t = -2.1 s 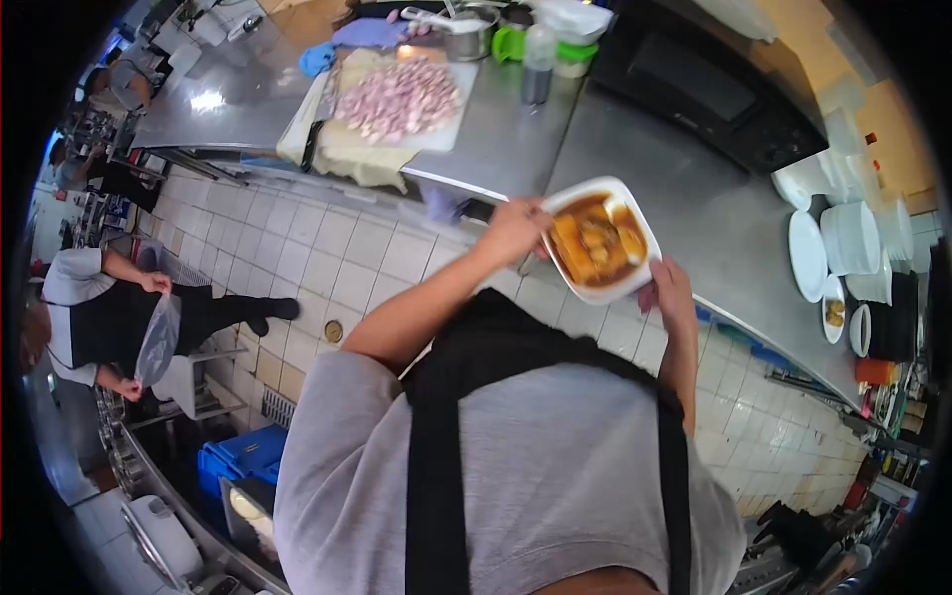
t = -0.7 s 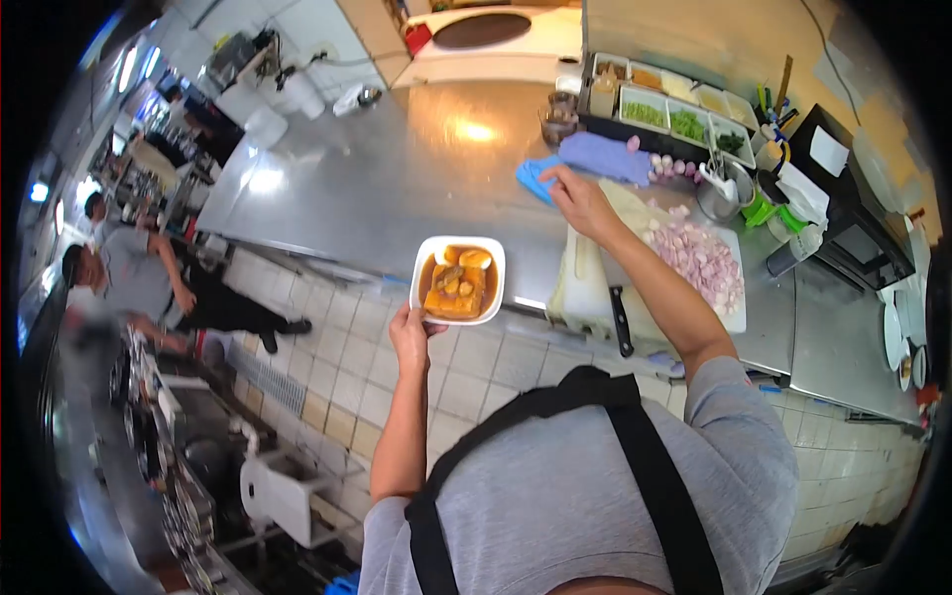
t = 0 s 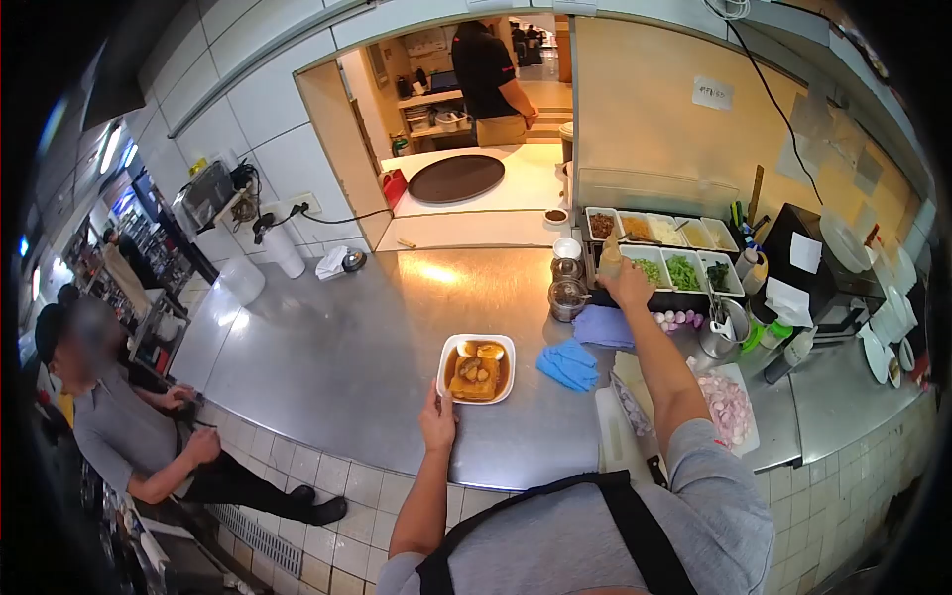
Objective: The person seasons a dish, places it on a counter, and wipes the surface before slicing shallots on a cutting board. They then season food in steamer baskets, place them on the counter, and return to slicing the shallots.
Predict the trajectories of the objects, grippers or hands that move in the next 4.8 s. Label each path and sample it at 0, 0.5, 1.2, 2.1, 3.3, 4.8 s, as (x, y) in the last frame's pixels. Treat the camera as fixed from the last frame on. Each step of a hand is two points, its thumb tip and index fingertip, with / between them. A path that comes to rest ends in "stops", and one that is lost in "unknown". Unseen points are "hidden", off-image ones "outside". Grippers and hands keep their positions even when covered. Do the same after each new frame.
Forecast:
white square bowl of food: (476, 369) (491, 364) (496, 360) (484, 321) (468, 280) (463, 178)
squeeze bottle of yellow oil: (610, 256) (543, 288) (524, 340) (596, 256) (614, 265) (614, 265)
wooden clothespin: (406, 242) (406, 242) (406, 242) (406, 242) (406, 242) (446, 298)
left hand: (448, 392)/(438, 379) (434, 368)/(443, 360) (446, 374)/(445, 358) (448, 326)/(447, 316) (453, 294)/(446, 287) (439, 308)/(444, 296)
right hand: (603, 278)/(625, 261) (535, 309)/(530, 286) (526, 361)/(530, 334) (580, 266)/(607, 246) (664, 385)/(666, 374) (521, 212)/(506, 192)

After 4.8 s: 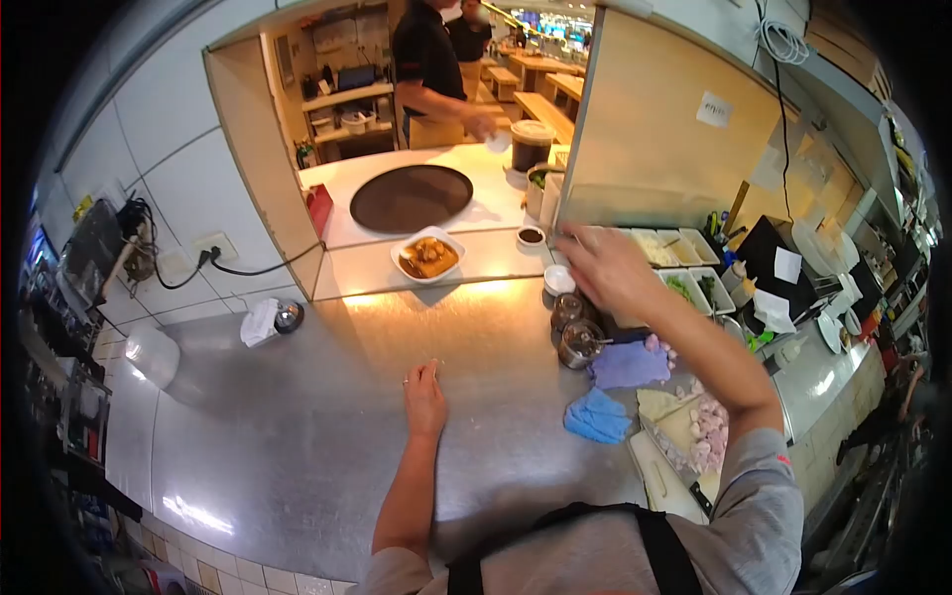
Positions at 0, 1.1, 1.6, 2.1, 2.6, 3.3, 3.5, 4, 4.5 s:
white paper order slip: hidden (420, 362) (258, 304) (263, 315) (269, 322) stops
black-handled chef's knife: (681, 469) (681, 469) (681, 469) (681, 469) (681, 469) (680, 472) (681, 472) (687, 474) (706, 454)
peeled shallot: hidden hidden hidden hidden hidden hidden hidden (684, 365) (689, 387)
left hand: (431, 380)/(434, 364) (408, 371)/(403, 356) (261, 311)/(248, 301) (265, 320)/(242, 328) (347, 411)/(344, 402) (668, 383)/(668, 378) (664, 380)/(666, 375) (687, 368)/(690, 361) (692, 396)/(691, 387)
right hand: (578, 269)/(560, 243) (442, 408)/(427, 396) (440, 411)/(418, 389) (440, 408)/(419, 384) (538, 467)/(535, 444) (706, 504)/(714, 485) (710, 506)/(716, 489) (710, 511)/(713, 488) (727, 485)/(726, 476)

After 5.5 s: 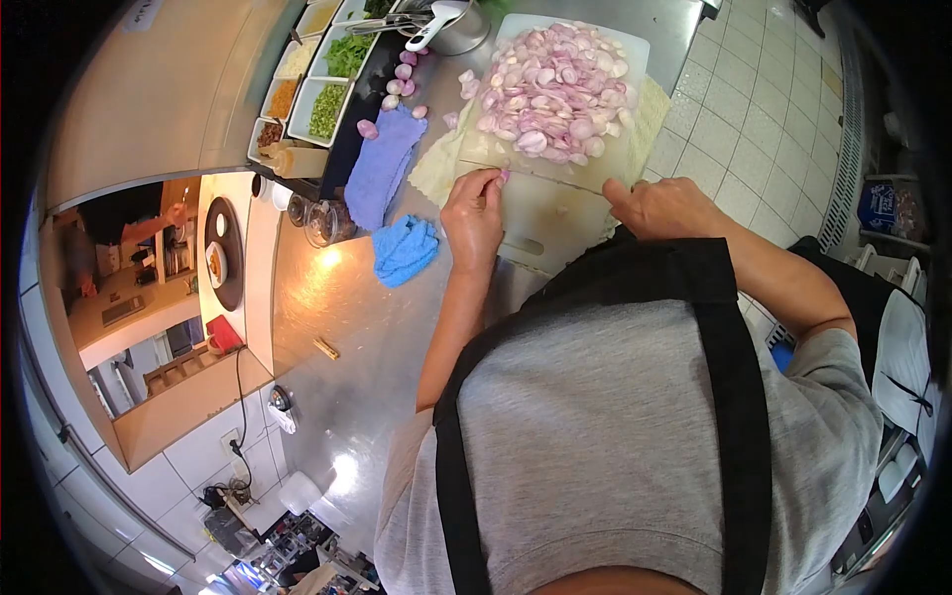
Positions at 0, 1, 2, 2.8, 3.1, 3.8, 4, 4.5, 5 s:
black-handled chef's knife: (550, 180) (547, 182) (553, 172) (550, 180) (547, 181) (544, 185) (552, 189) (561, 175) (568, 157)
left hand: (497, 182)/(495, 174) (496, 185)/(493, 178) (493, 175)/(489, 170) (498, 187)/(499, 179) (497, 189)/(497, 182) (498, 189)/(496, 185) (498, 190)/(497, 186) (451, 162)/(451, 154) (431, 108)/(424, 99)
right hand: (626, 214)/(625, 197) (603, 214)/(609, 198) (608, 203)/(614, 186) (613, 207)/(613, 191) (607, 209)/(611, 196) (600, 214)/(605, 195) (609, 217)/(614, 199) (628, 208)/(630, 188) (628, 190)/(635, 174)

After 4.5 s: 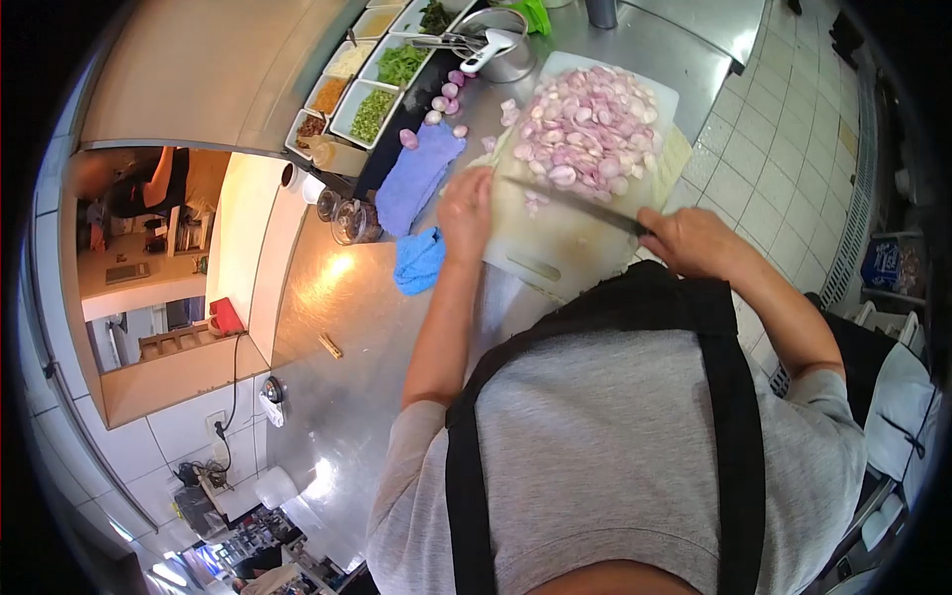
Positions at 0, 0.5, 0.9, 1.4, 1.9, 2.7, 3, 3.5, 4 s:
peeled shallot: (460, 131) (464, 122) (543, 204) (542, 204) (543, 205) (540, 209) (540, 209) (542, 202) (543, 202)
left hand: (486, 182)/(488, 174) (473, 129)/(468, 120) (540, 212)/(540, 205) stops

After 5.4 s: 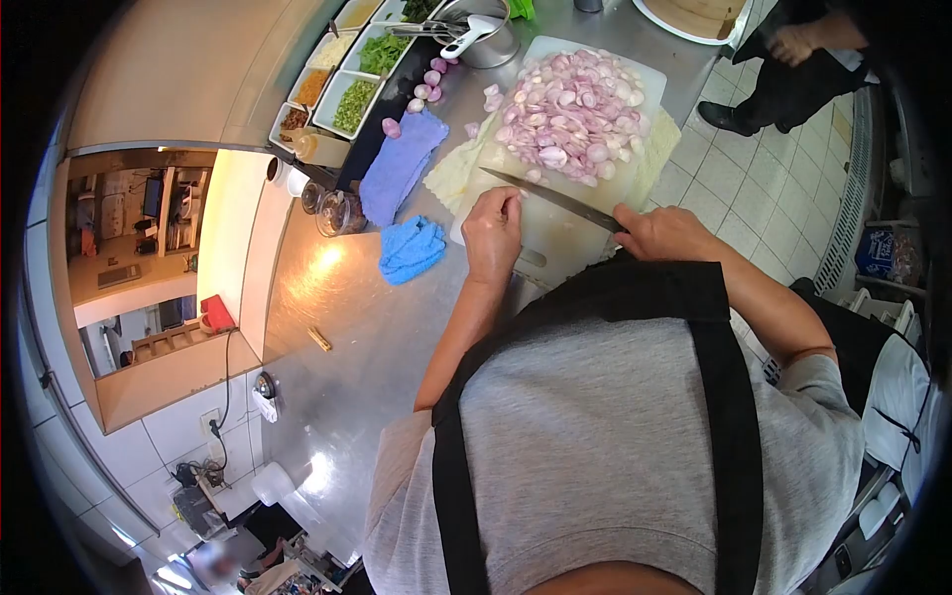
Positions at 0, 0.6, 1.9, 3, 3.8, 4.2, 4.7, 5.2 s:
black-handled chef's knife: (568, 202) (566, 206) (560, 179) (549, 212) stops
bamboo steamer of dumplings: hidden hidden outside outside outside (688, 12) (416, 297) (363, 354)
bamboo steamer of braised meat: (695, 13) (695, 13) (695, 13) (695, 13) (680, 18) (694, 67) (527, 241) (394, 390)
round white plate: (687, 31) (687, 31) (687, 31) (670, 26) (675, 39) (693, 96) (543, 249) (424, 373)
left hand: (514, 198)/(514, 193) (516, 198)/(515, 192) (514, 216)/(506, 195) (479, 280)/(477, 276) outside outside/(634, 18) (367, 368)/(379, 330) (350, 412)/(364, 386)
right hand: (621, 240)/(630, 221) (613, 241)/(624, 225) (621, 222)/(603, 193) (735, 32)/(737, 28) outside/(713, 5) (755, 31)/(733, 40) (476, 252)/(466, 229) (381, 309)/(378, 286)

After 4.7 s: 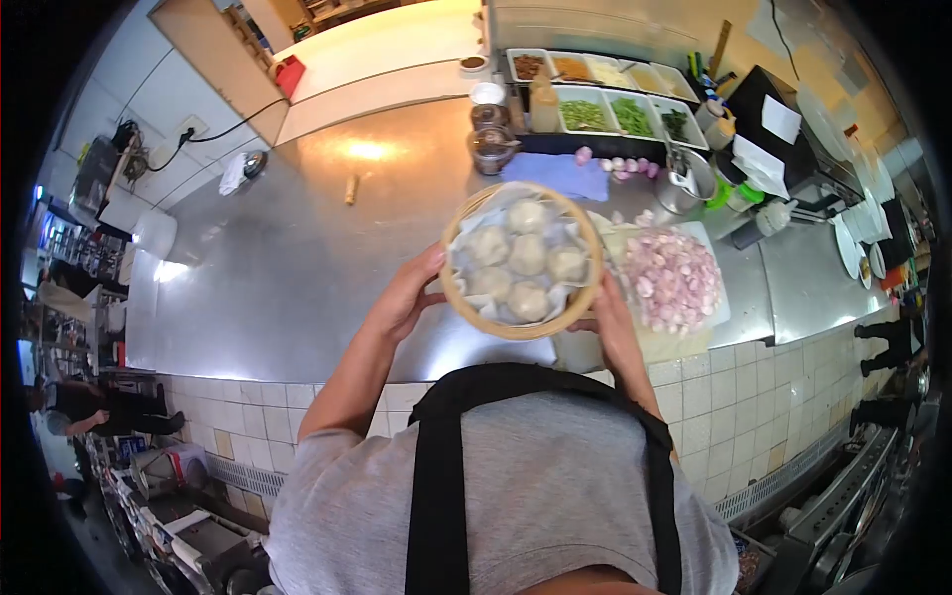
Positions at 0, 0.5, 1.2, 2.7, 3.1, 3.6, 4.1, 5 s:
squeeze bottle of yellow oil: (543, 104) (543, 104) (544, 99) (469, 188) (367, 250) (370, 239) (484, 92) (533, 121)
bamboo steamer of dumplings: (522, 260) (394, 240) (408, 205) (326, 268) stops
bamboo steamer of braised meat: (599, 310) (398, 289) (411, 229) stops
round white plate: (581, 323) (409, 303) (432, 269) stops
left hand: (437, 255)/(457, 244) (336, 262)/(357, 259) (358, 197)/(360, 201) (266, 321)/(272, 316) (268, 319)/(276, 315) (269, 320)/(278, 317) (272, 320)/(282, 321) (273, 326)/(279, 326)
right hand: (595, 284)/(587, 265) (453, 233)/(460, 217) (530, 113)/(558, 96) (452, 205)/(440, 179) (330, 270)/(339, 262) (331, 267)/(338, 251) (448, 106)/(473, 67) (712, 112)/(729, 120)

